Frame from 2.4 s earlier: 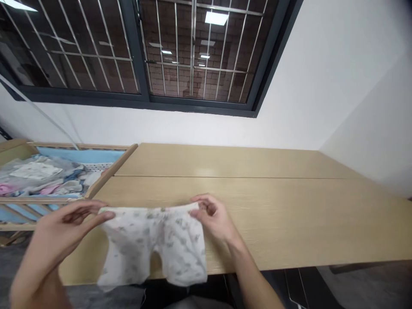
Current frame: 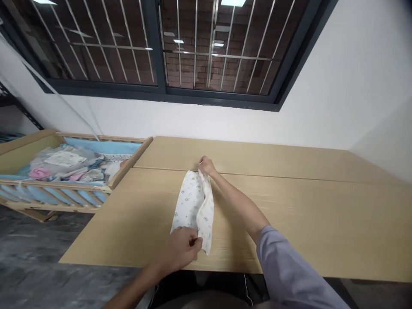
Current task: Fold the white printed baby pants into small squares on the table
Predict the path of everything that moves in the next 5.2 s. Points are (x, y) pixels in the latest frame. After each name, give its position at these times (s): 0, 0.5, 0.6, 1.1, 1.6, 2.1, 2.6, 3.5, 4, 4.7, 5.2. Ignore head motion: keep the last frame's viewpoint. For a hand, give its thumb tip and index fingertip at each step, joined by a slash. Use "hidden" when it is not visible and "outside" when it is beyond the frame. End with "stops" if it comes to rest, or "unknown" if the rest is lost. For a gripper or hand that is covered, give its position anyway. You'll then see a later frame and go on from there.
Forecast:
white printed baby pants: (194, 209) (190, 216) (189, 217) (189, 211) (189, 211) (189, 211) (189, 211) (195, 221) (195, 196) (196, 193) (196, 193)
left hand: (200, 239)/(193, 253) (173, 248)/(167, 263) (172, 248)/(166, 263) (183, 254)/(179, 249) (189, 279)/(189, 251) (187, 283)/(189, 251) (186, 281)/(189, 252) (176, 274)/(189, 269) (188, 180)/(190, 178) (200, 214)/(193, 202) (198, 227)/(189, 213)
right hand: (199, 167)/(200, 163) (188, 172)/(188, 168) (187, 172)/(188, 169) (174, 179)/(175, 173) (175, 259)/(161, 243) (182, 211)/(172, 200) (186, 186)/(181, 176) (206, 271)/(197, 268) (203, 179)/(201, 178) (188, 187)/(185, 176) (183, 209)/(175, 198)

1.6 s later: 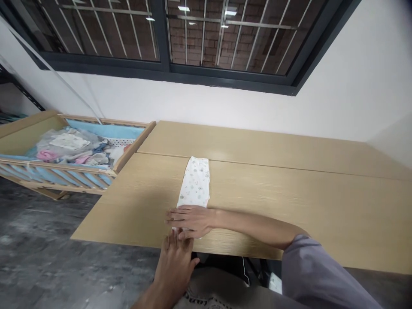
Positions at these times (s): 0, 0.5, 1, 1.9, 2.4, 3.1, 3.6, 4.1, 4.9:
white printed baby pants: (194, 195) (194, 195) (194, 195) (199, 208) (199, 183) (200, 180) stops
left hand: (191, 259)/(192, 235) (189, 263)/(192, 235) (189, 261)/(191, 235) (180, 255)/(192, 252) (192, 167)/(194, 165) (203, 201)/(196, 189) (201, 213)/(192, 199) (200, 211)/(194, 200) (187, 197)/(190, 199)
right hand: (179, 241)/(165, 226) (185, 197)/(176, 186) (190, 173)/(184, 163) (209, 254)/(200, 251) (208, 167)/(206, 166) (192, 174)/(189, 162) (186, 195)/(178, 184) (195, 173)/(189, 164) (210, 198)/(208, 196)

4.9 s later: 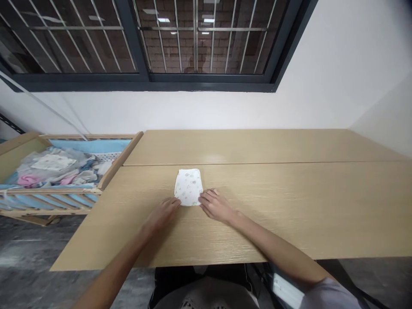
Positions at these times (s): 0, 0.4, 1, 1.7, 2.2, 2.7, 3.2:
white printed baby pants: (189, 188) (190, 178) (188, 177) (190, 177) (189, 177) (189, 171) (192, 181)
left hand: (177, 207)/(181, 209) (180, 180)/(180, 180) (186, 172)/(181, 165) (190, 187)/(182, 172) (188, 189)/(187, 176) (183, 176)/(180, 172) (187, 186)/(181, 186)
right hand: (201, 205)/(199, 203) (202, 175)/(200, 178) (195, 170)/(196, 158) (194, 184)/(197, 167) (197, 188)/(194, 172) (193, 162)/(194, 150) (188, 173)/(188, 164)

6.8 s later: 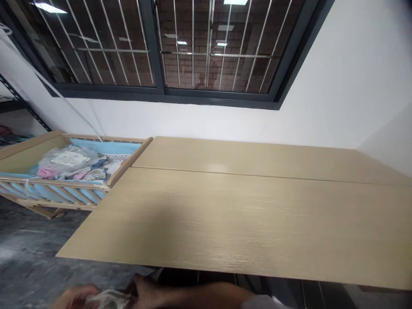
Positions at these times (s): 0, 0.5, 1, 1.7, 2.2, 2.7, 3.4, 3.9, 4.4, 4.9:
white printed baby pants: hidden (88, 300) (160, 254) (197, 221) (196, 210) (195, 209) (185, 206) (172, 213) (173, 209) (173, 209)

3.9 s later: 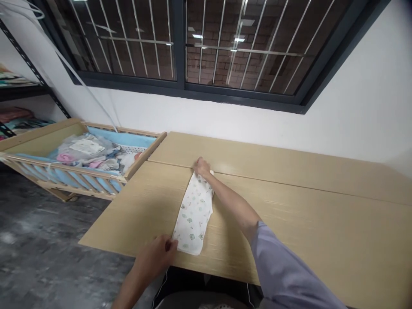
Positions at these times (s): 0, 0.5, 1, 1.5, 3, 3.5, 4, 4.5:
white printed baby pants: (194, 213) (196, 208) (196, 208) (196, 208) (208, 196) stops
left hand: (176, 239)/(170, 256) (193, 266)/(189, 247) (189, 264)/(187, 247) (182, 251)/(185, 244) (205, 182)/(201, 179) (212, 225)/(202, 210) (210, 221)/(204, 212) (192, 211)/(195, 213)
right hand: (193, 170)/(194, 164) (178, 242)/(165, 226) (196, 182)/(191, 173) (199, 226)/(192, 222) (214, 177)/(214, 171) (195, 203)/(189, 193) (205, 180)/(202, 169) (217, 218)/(214, 211)

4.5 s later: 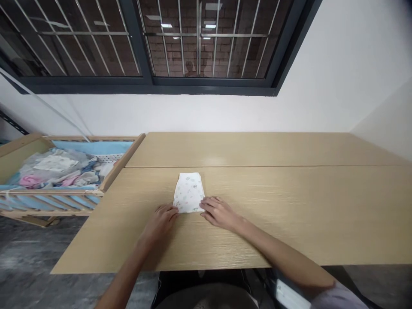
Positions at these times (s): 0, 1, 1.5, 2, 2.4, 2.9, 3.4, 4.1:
white printed baby pants: (189, 193) (190, 185) (191, 185) (191, 185) (191, 185) (194, 183) (198, 188) (198, 188)
left hand: (176, 214)/(180, 214) (179, 178)/(180, 179) (194, 187)/(188, 174) (190, 195)/(183, 178) (188, 198)/(189, 188) (185, 188)/(188, 185) (192, 192)/(189, 194) (210, 217)/(201, 205)
right hand: (202, 215)/(199, 208) (201, 176)/(201, 174) (192, 190)/(190, 173) (196, 194)/(200, 176) (200, 196)/(196, 185) (201, 182)/(197, 176) (193, 179)/(193, 172) (197, 207)/(185, 198)

